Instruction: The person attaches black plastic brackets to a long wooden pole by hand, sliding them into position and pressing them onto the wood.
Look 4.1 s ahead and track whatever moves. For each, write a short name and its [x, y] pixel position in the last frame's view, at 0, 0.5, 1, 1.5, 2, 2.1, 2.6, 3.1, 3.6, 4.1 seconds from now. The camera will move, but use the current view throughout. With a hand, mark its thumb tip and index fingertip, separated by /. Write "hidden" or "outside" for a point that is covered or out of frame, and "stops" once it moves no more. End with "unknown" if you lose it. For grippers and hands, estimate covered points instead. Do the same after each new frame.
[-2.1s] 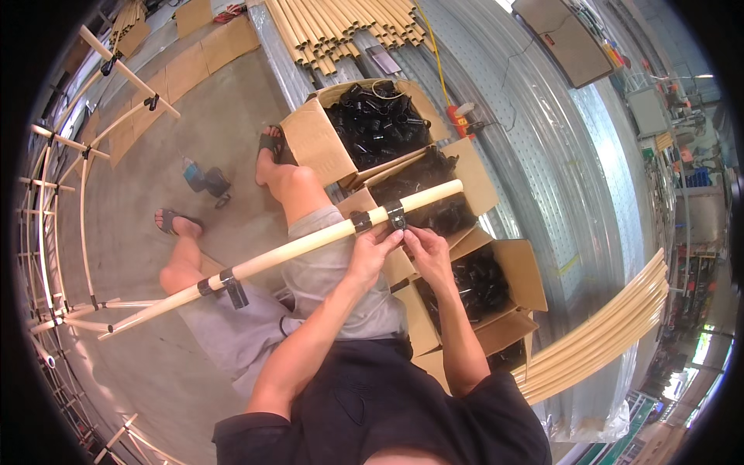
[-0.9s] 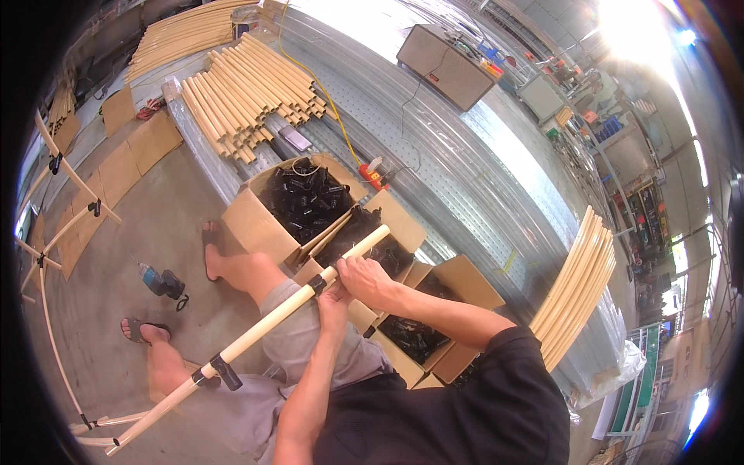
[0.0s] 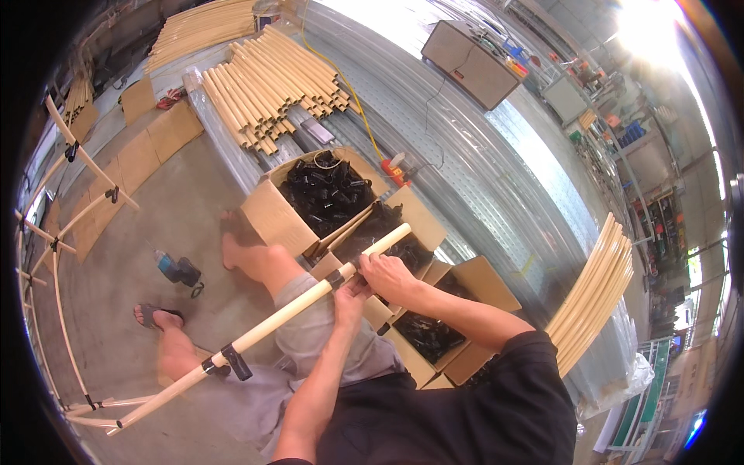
long wooden pole: [270, 323] [268, 325] [269, 323] [251, 340] [253, 343] [257, 342] [272, 331] [262, 334] [273, 322] [248, 336]
black plastic bracket: [359, 269] [347, 273] [349, 275] [383, 258] [408, 251] [406, 254] [392, 260] [392, 258] [256, 132] [256, 132]
left hand: [370, 290]/[368, 270] [366, 293]/[363, 273] [367, 293]/[366, 274] [383, 281]/[380, 270] [394, 273]/[392, 263] [391, 274]/[389, 265] [386, 278]/[381, 265] [385, 277]/[381, 270] [371, 291]/[363, 277] [191, 385]/[177, 362]
right hand: [372, 276]/[371, 266] [368, 278]/[366, 269] [372, 282]/[369, 271] [380, 272]/[373, 263] [390, 265]/[389, 262] [381, 261]/[383, 261] [385, 267]/[384, 261] [375, 263]/[382, 268] [411, 279]/[418, 293] [400, 326]/[413, 312]

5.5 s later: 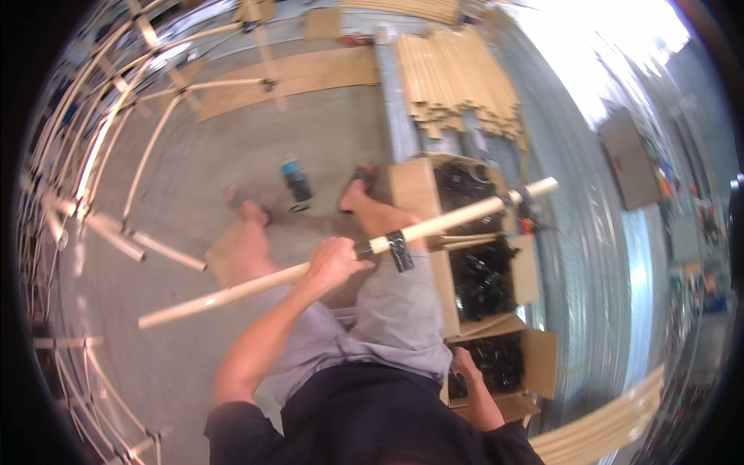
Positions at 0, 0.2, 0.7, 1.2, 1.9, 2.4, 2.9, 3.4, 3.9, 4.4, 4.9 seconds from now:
long wooden pole: [355, 251] [382, 241] [378, 219] [380, 186] [378, 202] [347, 231] [337, 234] [338, 237] [338, 237] [338, 237] [332, 257]
black plastic bracket: [451, 350] [450, 355] [439, 359] [448, 355] [466, 364] [440, 304] [297, 372] [303, 335] [298, 333] [272, 327] [242, 370]
left hand: [375, 268]/[350, 261] [406, 253]/[390, 245] [403, 220]/[392, 222] [394, 183]/[386, 181] [374, 219]/[366, 207] [305, 324]/[301, 312] [299, 314]/[296, 304] [294, 346]/[294, 324] [295, 352]/[282, 333] [275, 346]/[258, 331] [249, 378]/[241, 373]
right hand: [445, 359]/[449, 359] [439, 360]/[446, 363] [431, 364]/[438, 367] [441, 359]/[446, 359] [457, 343]/[458, 342] [427, 321]/[428, 301] [308, 382]/[299, 362] [317, 343]/[304, 325] [310, 337]/[298, 316] [279, 322]/[273, 307] [310, 310]/[295, 298]

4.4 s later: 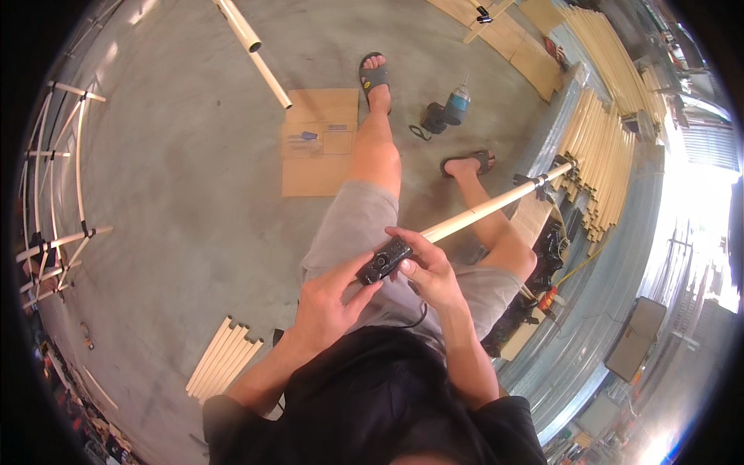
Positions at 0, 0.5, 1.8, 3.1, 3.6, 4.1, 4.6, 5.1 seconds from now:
long wooden pole: [471, 216] [455, 220] [449, 201] [435, 209] [432, 209] [447, 197] stops
black plastic bracket: [385, 260] [288, 272] [299, 266] [282, 273] [284, 282] [293, 270] [286, 266] [289, 265]
left hand: [376, 285]/[369, 256] [294, 288]/[282, 272] [283, 270]/[284, 259] [287, 287]/[283, 279] [275, 289]/[278, 282] [288, 293]/[288, 283] stops
right hand: [399, 263]/[389, 234] [411, 258]/[407, 237] [405, 243]/[400, 222] [292, 277]/[287, 264] [296, 289]/[281, 270] [272, 265]/[297, 253] [275, 258]/[281, 251] [282, 250]/[283, 245]

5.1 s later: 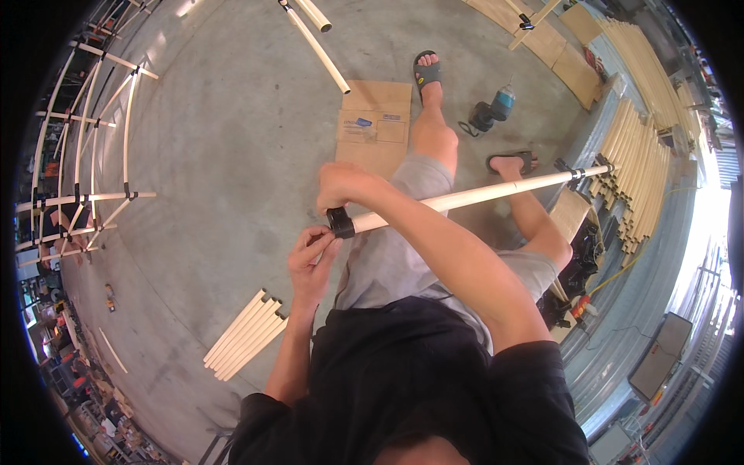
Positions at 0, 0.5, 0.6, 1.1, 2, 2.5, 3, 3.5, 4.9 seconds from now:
black plastic bracket: [339, 222] [345, 218] [348, 218] [354, 217] [356, 221] [358, 222] [356, 219] [362, 222] [337, 217]
left hand: [340, 244]/[337, 236] [342, 239]/[333, 216] [343, 241]/[333, 216] [357, 242]/[343, 213] [352, 224]/[352, 211] [351, 231]/[351, 216] [342, 220]/[359, 215] [350, 225]/[363, 215] [328, 225]/[342, 222]
right hand: [334, 208]/[336, 205] [341, 202]/[339, 197] [342, 204]/[341, 197] [343, 205]/[347, 193] [342, 191]/[340, 180] [347, 200]/[346, 186] [349, 202]/[351, 190] [350, 200]/[354, 187] [327, 199]/[347, 199]

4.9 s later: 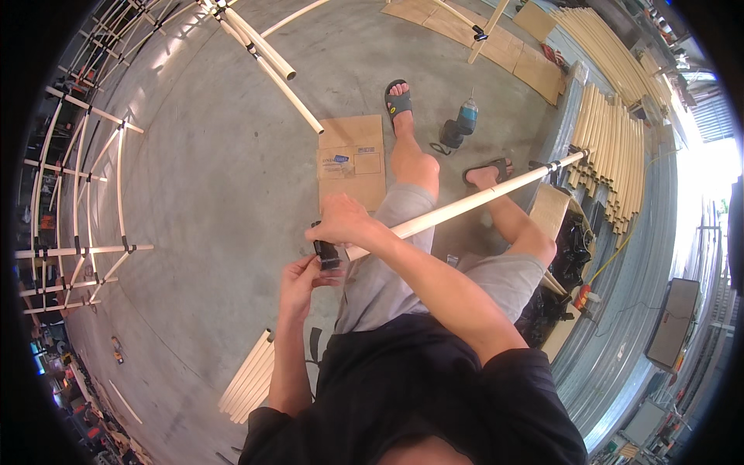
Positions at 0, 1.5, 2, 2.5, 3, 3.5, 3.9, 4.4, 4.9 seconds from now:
black plastic bracket: [325, 249] [351, 291] [353, 280] [353, 278] [347, 269] [346, 269] [355, 268] [362, 263] [377, 258]
left hand: [319, 257]/[331, 253] [325, 275]/[336, 270] [331, 276]/[331, 259] [331, 270]/[333, 258] [332, 264]/[338, 251] [334, 261]/[339, 250] [343, 258]/[350, 246] [353, 264]/[353, 242] [361, 249]/[370, 235]
right hand: [314, 233]/[332, 231] [361, 306]/[364, 282] [357, 296]/[367, 274] [352, 294]/[368, 283] [343, 284]/[367, 283] [342, 283]/[366, 285] [351, 278]/[372, 279] [359, 276]/[381, 276] [376, 275]/[399, 275]

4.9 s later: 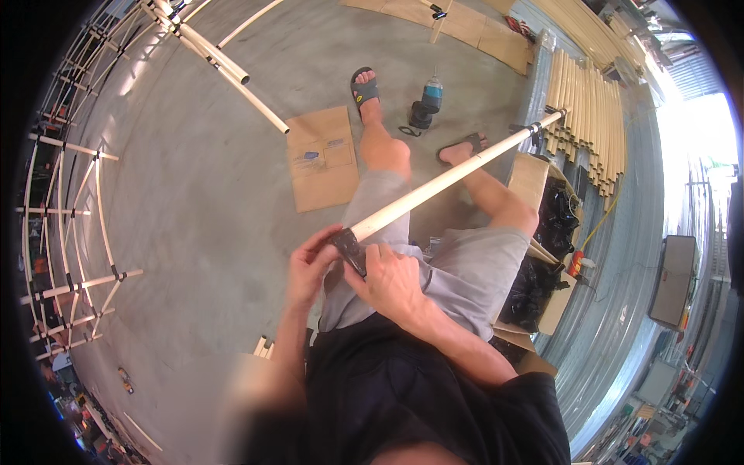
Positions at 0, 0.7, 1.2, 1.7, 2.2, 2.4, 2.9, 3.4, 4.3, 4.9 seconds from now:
long wooden pole: [458, 172] [468, 182] [484, 173] [488, 167] [497, 153] [490, 150] [491, 159] [501, 170] [485, 170] [485, 170]
black plastic bracket: [350, 250] [399, 247] [436, 214] [496, 168] stops
black plastic bracket: hidden hidden hidden hidden hidden hidden [462, 349] [466, 346] [415, 249] [408, 270]
left hand: [331, 244]/[339, 228] [436, 219]/[423, 208] [409, 236]/[395, 239] [392, 236]/[385, 227] [372, 222]/[367, 204] [364, 219]/[359, 197] [373, 225]/[372, 200] [375, 223]/[371, 198] [392, 240]/[398, 217] [395, 278]/[409, 256]
right hand: [349, 268]/[373, 265] [397, 262]/[418, 260] [437, 228]/[454, 226] [496, 176]/[502, 174] [516, 201]/[522, 198] [524, 309]/[525, 307] [458, 348]/[459, 349] [463, 346]/[467, 351] [428, 266]/[426, 238] [424, 273]/[407, 254]

